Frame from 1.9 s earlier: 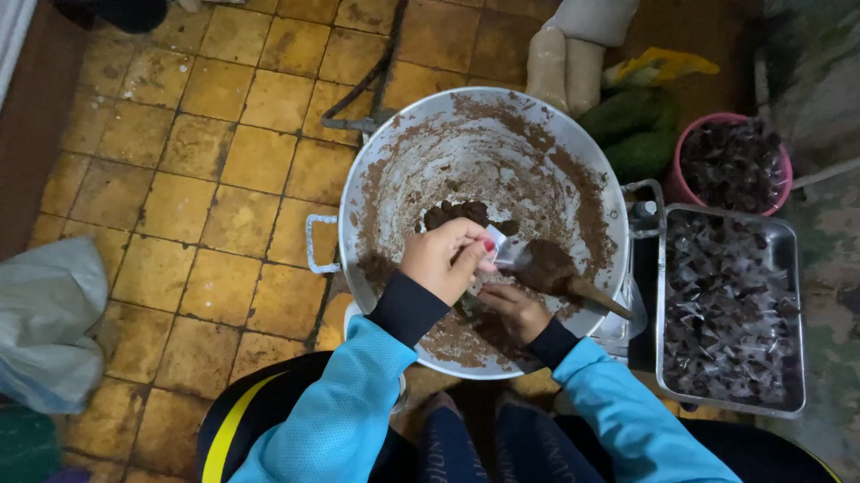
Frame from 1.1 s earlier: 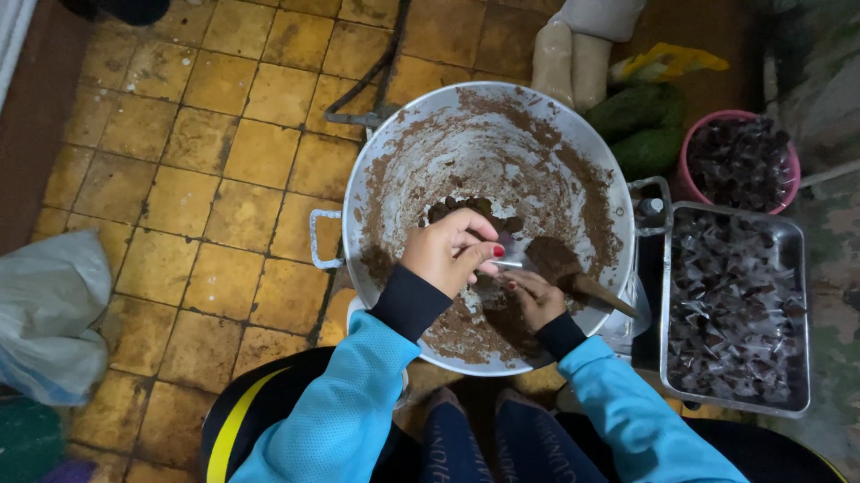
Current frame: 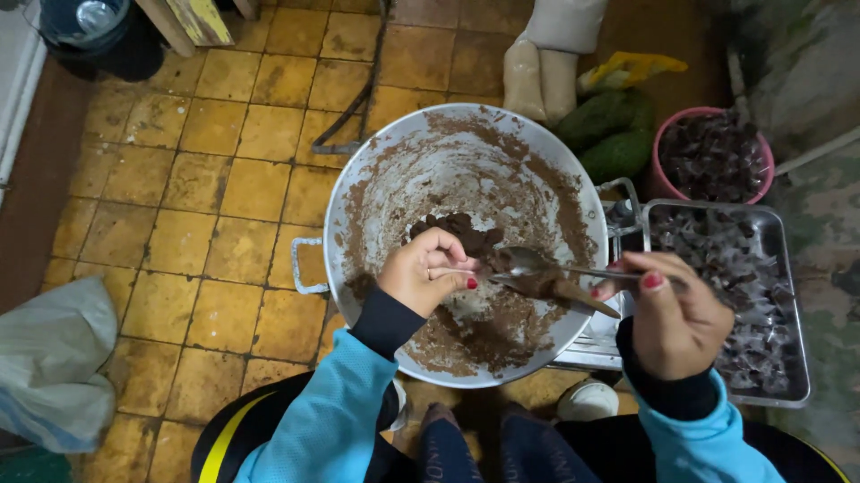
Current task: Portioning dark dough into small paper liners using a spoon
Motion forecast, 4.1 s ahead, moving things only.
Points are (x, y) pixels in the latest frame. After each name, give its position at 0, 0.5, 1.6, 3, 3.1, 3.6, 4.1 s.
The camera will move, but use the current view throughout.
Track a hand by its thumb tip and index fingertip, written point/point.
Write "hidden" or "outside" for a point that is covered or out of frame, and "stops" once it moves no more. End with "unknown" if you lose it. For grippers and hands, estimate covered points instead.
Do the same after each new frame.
metal spoon: (564, 270) (543, 290) (536, 291) hidden hidden (552, 262) (552, 262)
small clear plastic liner: (473, 271) (480, 261) (500, 278) (509, 285) (509, 285) (510, 287) (520, 287)
left hand: (466, 279)/(459, 261) (477, 274)/(453, 233) (488, 290)/(472, 228) (487, 279)/(476, 231) (485, 276)/(474, 232) (495, 285)/(490, 241) (487, 277)/(487, 242)
right hand: (655, 281)/(635, 260) (606, 327)/(594, 303) (552, 284)/(549, 273) (519, 324)/(518, 277) (508, 331)/(517, 276) (519, 306)/(527, 282) (520, 321)/(535, 303)

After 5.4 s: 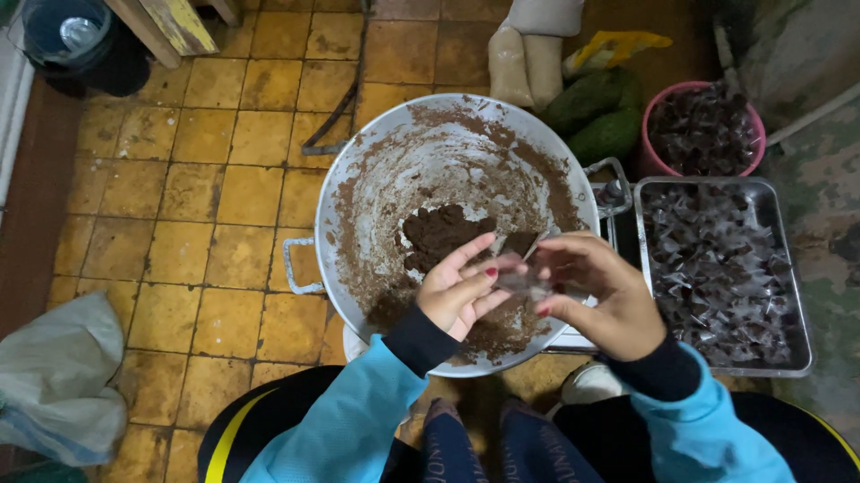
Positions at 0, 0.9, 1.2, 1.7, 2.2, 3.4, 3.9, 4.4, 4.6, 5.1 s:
small clear plastic liner: (521, 282) (510, 283) (511, 285) (503, 291) (505, 291) (524, 295) (522, 302) (516, 297) (518, 284) (524, 285)
left hand: (487, 273)/(492, 236) (497, 283)/(501, 236) (513, 304)/(502, 237) (509, 301)/(494, 234) (503, 307)/(479, 226) (505, 291)/(509, 249) (509, 304)/(506, 248) (504, 299)/(500, 264) (494, 278)/(490, 257) (517, 303)/(517, 277)
right hand: (545, 296)/(549, 247) (526, 286)/(530, 275) (528, 282)/(530, 275) (519, 291)/(518, 266) (517, 297)/(514, 288) (537, 295)/(535, 290) (535, 301)/(532, 298) (526, 301)/(525, 299) (533, 285)/(531, 282) (535, 281)/(533, 277)

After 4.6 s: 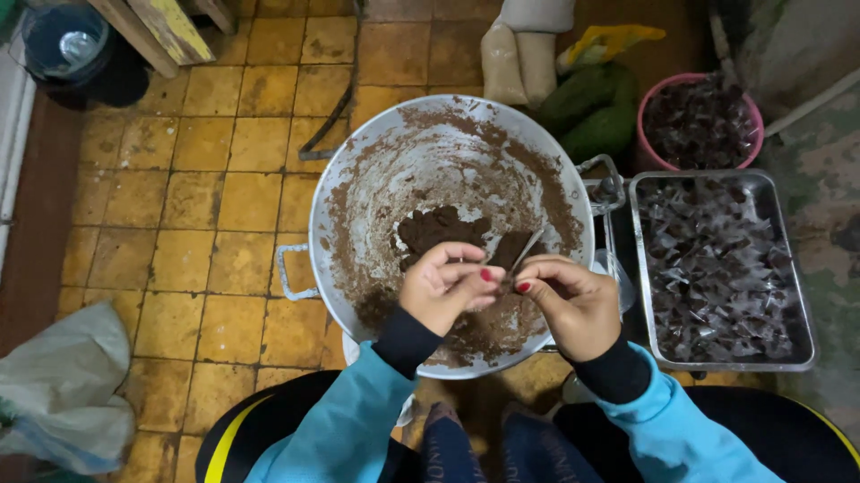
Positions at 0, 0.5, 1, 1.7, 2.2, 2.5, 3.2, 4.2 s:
left hand: (484, 278)/(481, 257) (507, 302)/(507, 276) (471, 265)/(485, 264) (472, 270)/(486, 269) (484, 284)/(489, 280) (490, 292)/(493, 284) (477, 275)/(479, 267) (486, 287)/(486, 274)
right hand: (523, 284)/(520, 281) (525, 280)/(523, 276) (507, 330)/(497, 260) (512, 298)/(509, 273) (516, 311)/(511, 286) (519, 309)/(511, 281) (518, 293)/(508, 268) (515, 294)/(510, 275)

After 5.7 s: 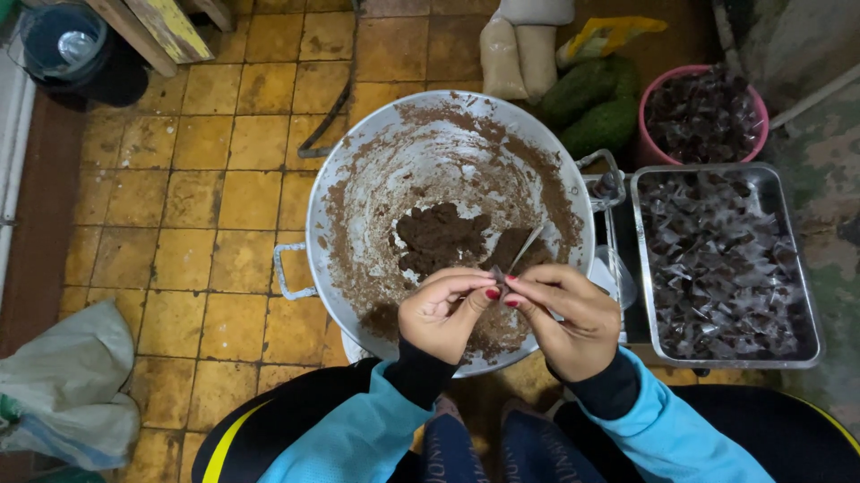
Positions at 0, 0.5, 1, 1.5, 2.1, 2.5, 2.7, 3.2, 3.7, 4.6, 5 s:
small clear plastic liner: (499, 282) (504, 289) (504, 291) (504, 282) (514, 286) (540, 291) (567, 290) (576, 287) (569, 285) (575, 297) (578, 285)
left hand: (490, 294)/(489, 281) (493, 298)/(495, 287) (493, 295)/(495, 286) (487, 287)/(486, 279) (504, 294)/(504, 282) (525, 291)/(527, 281) (547, 290)/(548, 279) (556, 289)/(554, 276) (554, 289)/(553, 279) (565, 304)/(568, 290) (559, 293)/(559, 283)
right hand: (511, 299)/(512, 274) (518, 303)/(516, 293) (519, 306)/(517, 293) (524, 306)/(519, 277) (528, 302)/(529, 286) (568, 322)/(560, 289) (603, 318)/(589, 283) (586, 319)/(584, 281) (590, 306)/(583, 284) (584, 311)/(588, 302) (602, 309)/(595, 280)

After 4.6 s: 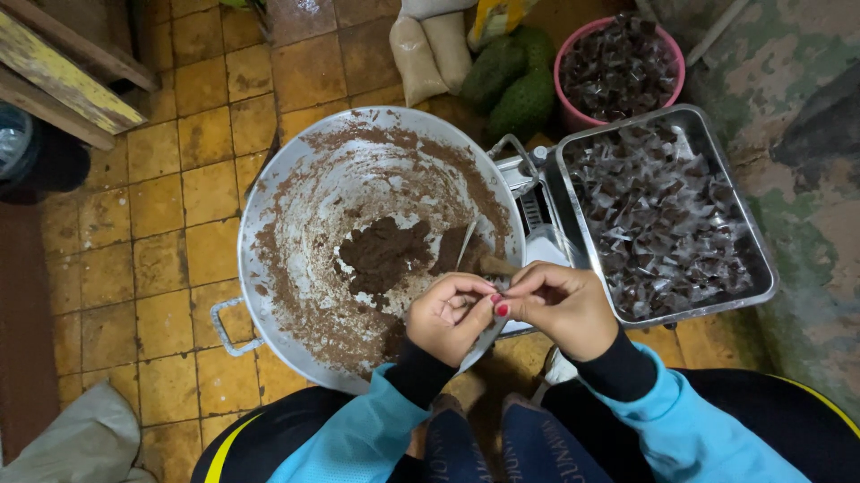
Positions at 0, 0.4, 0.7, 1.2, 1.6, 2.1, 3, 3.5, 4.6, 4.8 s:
small clear plastic liner: (496, 297) (495, 284) (497, 289) (493, 294) (489, 293) (475, 292) (495, 285) (657, 220) hidden hidden
left hand: (490, 305)/(489, 291) (482, 295)/(481, 284) (488, 303)/(486, 288) (486, 307)/(483, 295) (473, 295)/(470, 287) (460, 291)/(460, 283) (486, 315)/(493, 280) (460, 323)/(460, 291) (471, 338)/(468, 335) (479, 337)/(479, 336)
right hand: (505, 310)/(508, 299) (516, 306)/(507, 278) (513, 304)/(513, 272) (510, 310)/(507, 277) (524, 301)/(509, 268) (501, 306)/(485, 283) (517, 279)/(508, 275) (664, 228)/(656, 223) (543, 274)/(541, 278) (547, 255)/(552, 255)

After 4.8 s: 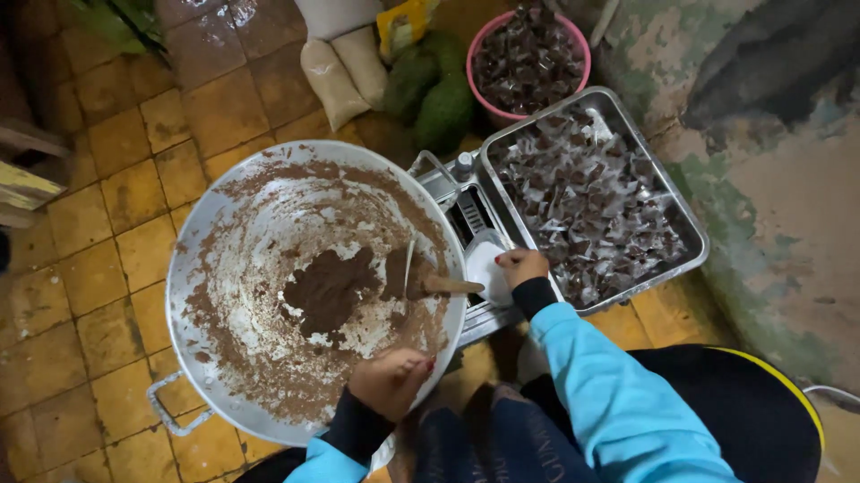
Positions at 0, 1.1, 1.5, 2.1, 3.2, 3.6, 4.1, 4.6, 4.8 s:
small clear plastic liner: (489, 268) (433, 345) (434, 336) (449, 335) (359, 329) (305, 321) (258, 347) (245, 373) (239, 373)
left hand: (427, 364)/(428, 362) (423, 348)/(424, 325) (420, 342)/(422, 319) (422, 341)/(427, 330) (346, 337)/(353, 322) (308, 342)/(311, 327) (260, 371)/(255, 350) (247, 384)/(250, 371) (238, 386)/(241, 370)
right hand: (493, 257)/(499, 256) (440, 341)/(447, 341) (446, 324)/(483, 334) (483, 263)/(491, 273) (493, 247)/(495, 252) (411, 275)/(400, 265) (419, 255)/(412, 251) (368, 326)/(364, 314) (370, 340)/(358, 332)

